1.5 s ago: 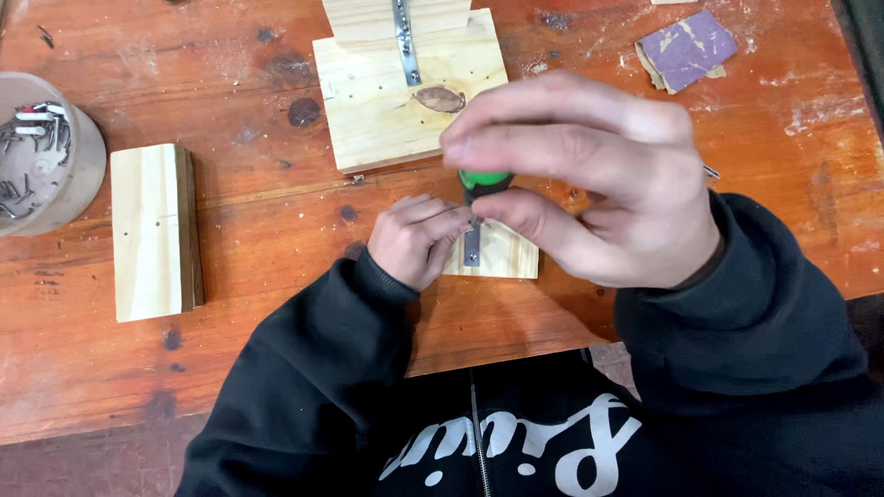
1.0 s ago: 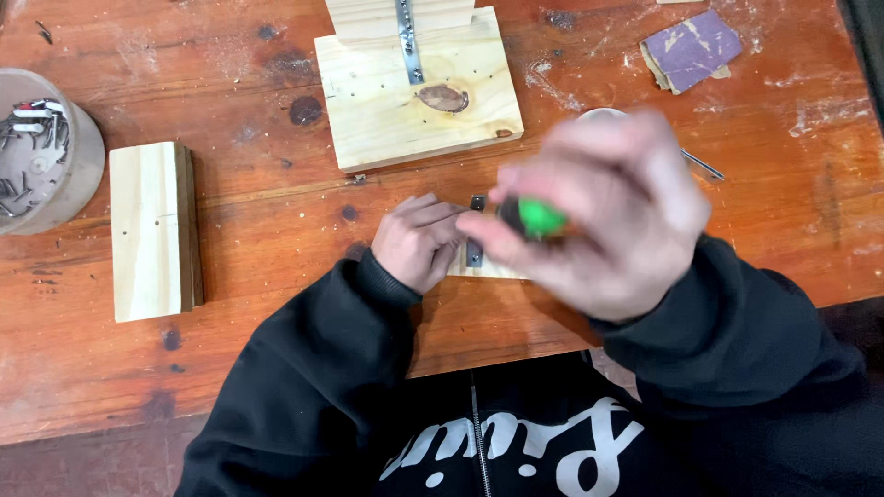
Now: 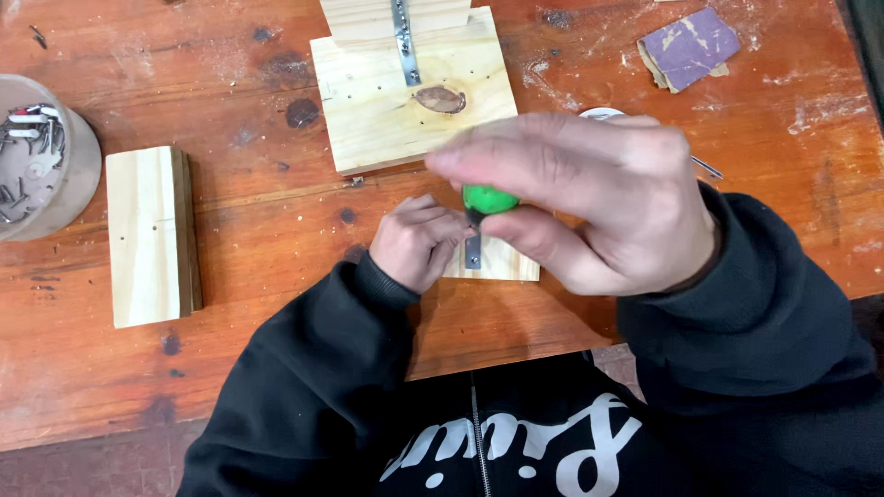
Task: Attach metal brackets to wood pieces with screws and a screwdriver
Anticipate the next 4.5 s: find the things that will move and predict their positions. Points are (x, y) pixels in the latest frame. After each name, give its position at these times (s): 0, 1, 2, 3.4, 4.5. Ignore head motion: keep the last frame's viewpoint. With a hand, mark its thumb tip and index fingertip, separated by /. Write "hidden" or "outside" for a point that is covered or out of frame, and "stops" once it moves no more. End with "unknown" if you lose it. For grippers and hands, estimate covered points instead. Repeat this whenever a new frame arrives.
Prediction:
green and black screwdriver: (483, 203) (719, 255) (571, 235) (573, 218) (573, 218)
small metal screw: hidden hidden hidden (671, 203) (526, 254)
left hand: (458, 229)/(474, 234) (478, 279)/(463, 229) (577, 249)/(588, 228) (611, 218)/(612, 196) (478, 281)/(465, 252)
right hand: (496, 222)/(447, 160) (740, 291)/(812, 287) (580, 261)/(590, 239) (647, 208)/(646, 197) (524, 246)/(513, 248)

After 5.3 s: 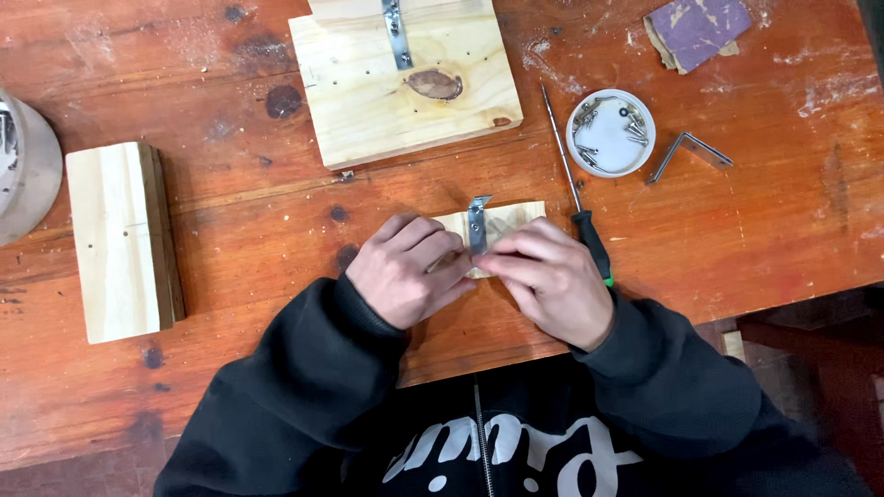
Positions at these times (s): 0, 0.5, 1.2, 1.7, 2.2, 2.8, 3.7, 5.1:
green and black screwdriver: (580, 214) (580, 214) (580, 214) (578, 215) (619, 235) (706, 268) (638, 232) (560, 205)
small metal screw: (477, 260) (481, 262) (487, 261) hidden hidden (499, 257) (483, 254) (483, 254)
left hand: (476, 272)/(464, 263) (475, 272)/(467, 266) (475, 269)/(466, 265) (555, 296)/(552, 280) (567, 288)/(561, 231) (458, 222)/(474, 213) (483, 255)/(480, 247) (483, 256)/(482, 249)
right hand: (495, 259)/(483, 266) (486, 260)/(483, 259) (485, 262)/(484, 253) (576, 252)/(596, 221) (640, 264)/(638, 236) (762, 290)/(850, 245) (581, 243)/(691, 170) (579, 232)/(609, 142)

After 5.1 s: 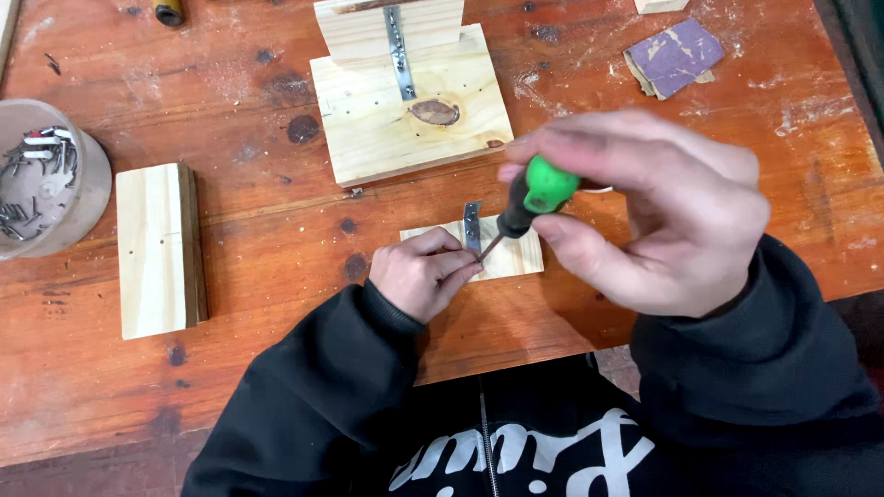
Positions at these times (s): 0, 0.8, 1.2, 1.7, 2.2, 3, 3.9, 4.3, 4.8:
green and black screwdriver: (528, 202) (540, 215) (496, 235) (508, 234) (507, 210) (512, 221) (509, 253) (495, 245) (446, 255)
left hand: (479, 264)/(478, 258) (478, 265)/(480, 256) (477, 266)/(474, 262) (477, 266)/(475, 260) (478, 265)/(474, 262) (476, 264)/(477, 258) (466, 273)/(463, 264) (477, 262)/(479, 263) (458, 265)/(467, 256)
right hand: (533, 215)/(546, 140) (511, 241)/(548, 171) (509, 245)/(497, 185) (482, 270)/(508, 201) (474, 253)/(531, 173) (506, 242)/(525, 207) (438, 270)/(474, 205) (507, 244)/(476, 214) (438, 267)/(402, 190)

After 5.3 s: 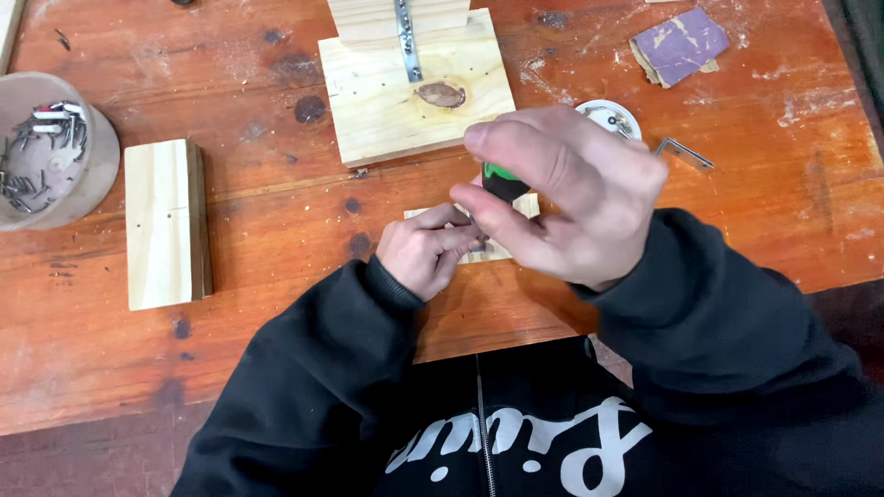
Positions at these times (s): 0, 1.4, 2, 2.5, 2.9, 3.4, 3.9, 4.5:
green and black screwdriver: (503, 182) (612, 238) (530, 166) stops
small wood plank with metal bracket: (474, 231) (476, 227) (475, 213) (472, 231) (479, 206) (463, 229) (457, 218) (458, 209)
left hand: (467, 238)/(485, 246) (466, 266)/(452, 204) (462, 259)/(457, 181) (462, 268)/(468, 196) (470, 245)/(394, 135) (469, 283)/(446, 174) (452, 264)/(430, 163) (422, 214)/(418, 157)
right hand: (458, 180)/(478, 135) (600, 243)/(621, 254) (507, 259)/(528, 184) (477, 257)/(472, 197) (483, 251)/(517, 180) (480, 262)/(487, 189) (486, 251)/(492, 188) (498, 228)/(501, 205)

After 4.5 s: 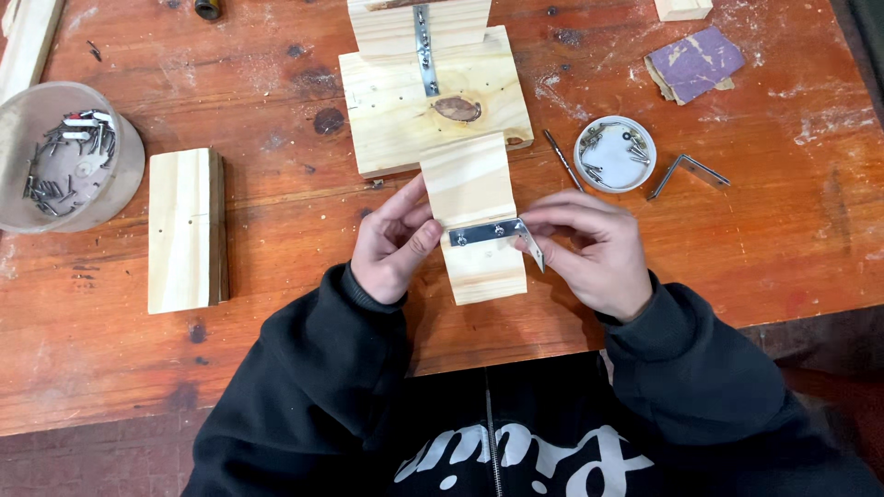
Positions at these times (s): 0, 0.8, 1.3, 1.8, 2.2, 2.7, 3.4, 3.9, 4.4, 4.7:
small wood plank with metal bracket: (475, 221) (456, 209) (454, 213) (402, 176) (382, 167) (375, 167) (329, 171) (333, 169) (337, 165) (350, 166)
wooden base with upright side and bracket: (434, 94) (434, 94) (434, 94) (434, 94) (432, 93) (416, 108) (422, 111) (426, 116) (444, 174) (444, 184)
left hand: (440, 225)/(437, 169) (427, 207)/(422, 164) (425, 216)/(432, 168) (399, 194)/(361, 143) (383, 184)/(340, 139) (374, 173)/(338, 127) (329, 161)/(285, 145) (346, 172)/(294, 149) (340, 176)/(301, 134) (370, 192)/(325, 145)
right hand: (515, 240)/(519, 218) (505, 248)/(502, 212) (496, 246)/(498, 235) (524, 211)/(515, 164) (511, 207)/(510, 166) (479, 238)/(474, 197) (500, 128)/(515, 121) (485, 147)/(504, 98) (513, 298)/(514, 249) (510, 307)/(506, 255)

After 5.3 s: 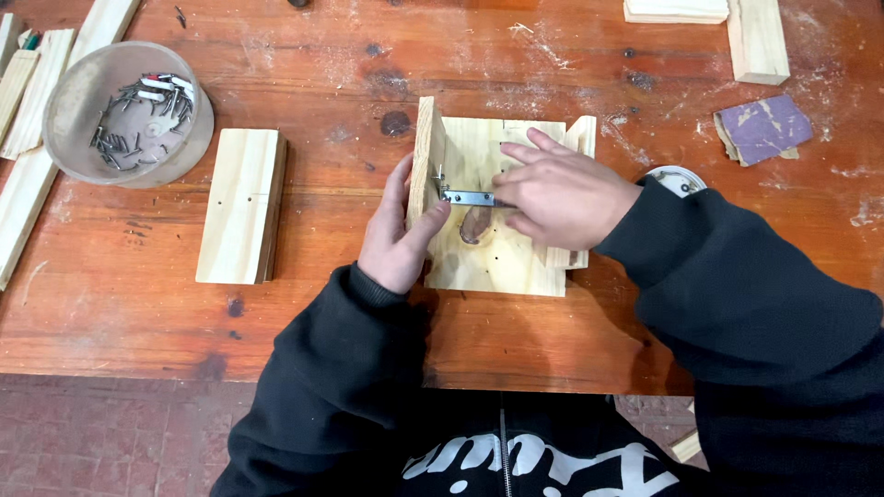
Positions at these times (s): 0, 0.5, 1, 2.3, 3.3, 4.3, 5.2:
small metal screw: hidden hidden hidden hidden (647, 217) (733, 292) (651, 305)
left hand: (451, 198)/(419, 145) (436, 192)/(421, 143) (439, 199)/(421, 145) (442, 199)/(423, 150) (684, 296)/(683, 245) (703, 289)/(723, 281) (591, 313)/(597, 301)
right hand: (506, 223)/(502, 208) (520, 217)/(493, 213) (521, 215)/(505, 213) (645, 272)/(631, 226) (658, 220)/(653, 214) (732, 295)/(735, 295) (656, 314)/(654, 302)

